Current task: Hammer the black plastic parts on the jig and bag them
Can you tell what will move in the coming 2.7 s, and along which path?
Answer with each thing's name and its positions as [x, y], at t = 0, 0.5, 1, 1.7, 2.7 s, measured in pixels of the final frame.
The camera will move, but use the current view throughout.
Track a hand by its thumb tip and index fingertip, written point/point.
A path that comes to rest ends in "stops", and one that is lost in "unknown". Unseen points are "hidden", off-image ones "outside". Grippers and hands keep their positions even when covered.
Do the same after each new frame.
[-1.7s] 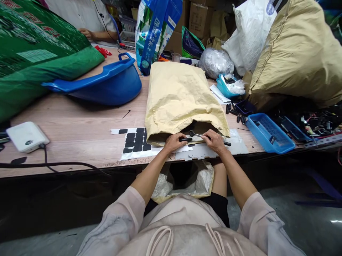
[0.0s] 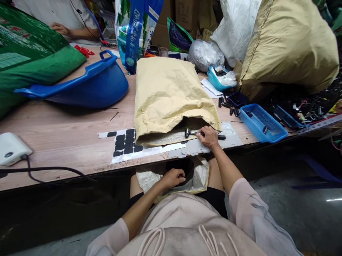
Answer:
left hand: [184, 179]/[184, 178] [182, 127]/[181, 125] [176, 137]/[176, 135] [179, 138]/[180, 135] [179, 140]/[179, 137]

